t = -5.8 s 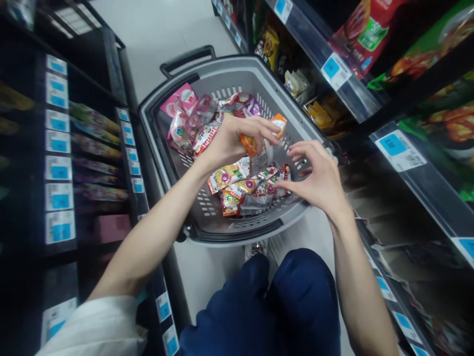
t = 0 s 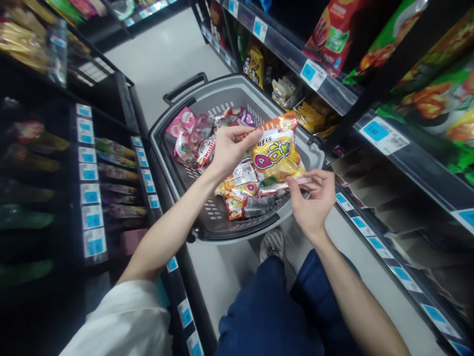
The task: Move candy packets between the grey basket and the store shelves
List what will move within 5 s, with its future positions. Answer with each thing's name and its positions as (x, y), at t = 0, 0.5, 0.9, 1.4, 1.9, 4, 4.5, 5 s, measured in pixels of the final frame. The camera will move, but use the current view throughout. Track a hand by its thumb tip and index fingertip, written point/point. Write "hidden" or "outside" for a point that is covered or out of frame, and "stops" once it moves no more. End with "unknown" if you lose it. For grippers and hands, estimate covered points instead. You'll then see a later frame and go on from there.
orange-yellow QQ candy packet: (275, 154) (278, 153) (277, 169) (274, 158) (275, 194) hidden hidden hidden
left hand: (264, 131)/(261, 137) (262, 129)/(261, 133) (272, 145)/(262, 144) (261, 140)/(258, 133) (268, 150)/(269, 140) (265, 170)/(273, 164) (252, 164)/(258, 160) (260, 175)/(268, 169)
right hand: (292, 177)/(306, 176) (292, 178)/(311, 161) (287, 198)/(281, 197) (289, 186)/(301, 185) (273, 210)/(272, 191) unknown

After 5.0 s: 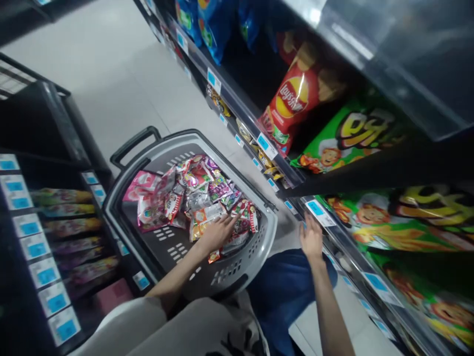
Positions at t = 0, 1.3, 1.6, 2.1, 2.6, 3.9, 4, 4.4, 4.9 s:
pink and white QQ candy packet: hidden (311, 265) (343, 293) (334, 289) (335, 287) (301, 288) (298, 266) (315, 270) (322, 303)
left hand: (231, 229)/(239, 219) (301, 251)/(287, 227) (349, 265)/(341, 257) (343, 266)/(331, 255) (340, 266)/(328, 254) unknown

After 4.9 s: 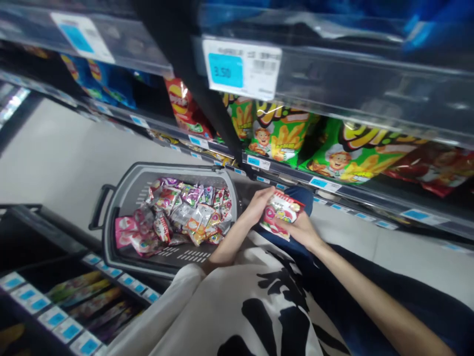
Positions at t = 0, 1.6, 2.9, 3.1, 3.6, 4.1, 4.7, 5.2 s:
pink and white QQ candy packet: (281, 215) hidden (279, 225) (287, 215) (284, 244) hidden hidden hidden

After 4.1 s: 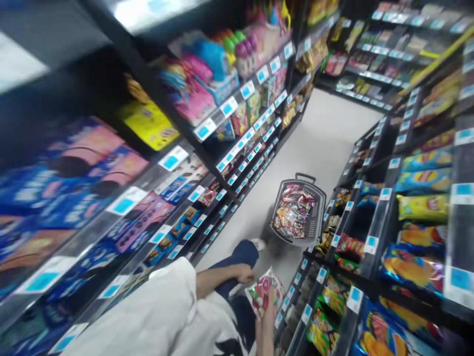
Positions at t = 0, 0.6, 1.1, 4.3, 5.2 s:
pink and white QQ candy packet: (264, 294) (272, 312) (247, 262) hidden hidden
right hand: (270, 287)/(266, 287) (288, 317)/(274, 303) (243, 268)/(246, 268) (225, 178)/(223, 180) unknown

